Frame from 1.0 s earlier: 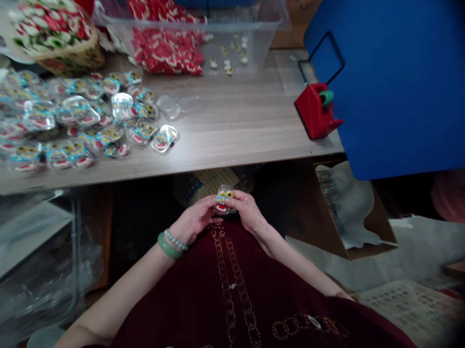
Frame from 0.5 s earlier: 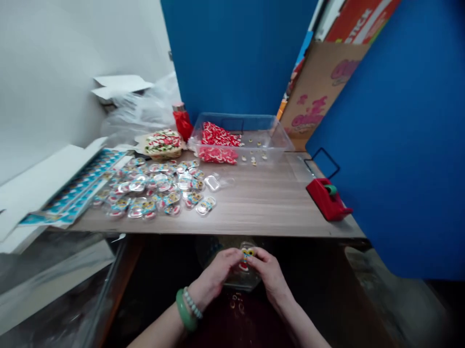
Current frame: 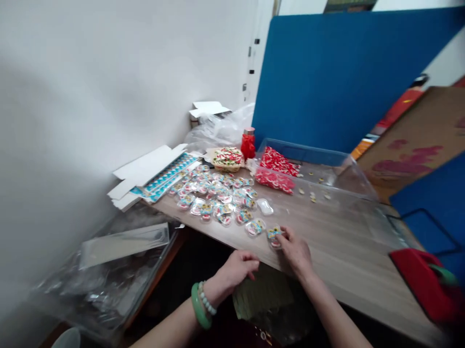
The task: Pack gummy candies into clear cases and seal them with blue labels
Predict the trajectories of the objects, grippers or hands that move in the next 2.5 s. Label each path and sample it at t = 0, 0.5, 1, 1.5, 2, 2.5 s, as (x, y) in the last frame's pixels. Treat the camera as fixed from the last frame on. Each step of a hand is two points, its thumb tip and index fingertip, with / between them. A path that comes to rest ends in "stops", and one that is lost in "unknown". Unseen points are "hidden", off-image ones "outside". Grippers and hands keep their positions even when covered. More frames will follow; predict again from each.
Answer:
clear gummy case with blue label: (275, 237) (268, 224) stops
flat white cardboard box blank: (144, 167) (144, 167) (146, 169) (146, 166) (149, 159) (152, 149)
left hand: (263, 265)/(261, 265) (150, 203)/(153, 201) (149, 185)/(150, 185) (145, 174)/(142, 181) unknown
right hand: (277, 233)/(278, 228) (268, 228)/(270, 224) (248, 221)/(247, 220) (246, 231)/(243, 232) (239, 245)/(234, 248) (248, 251)/(247, 233)

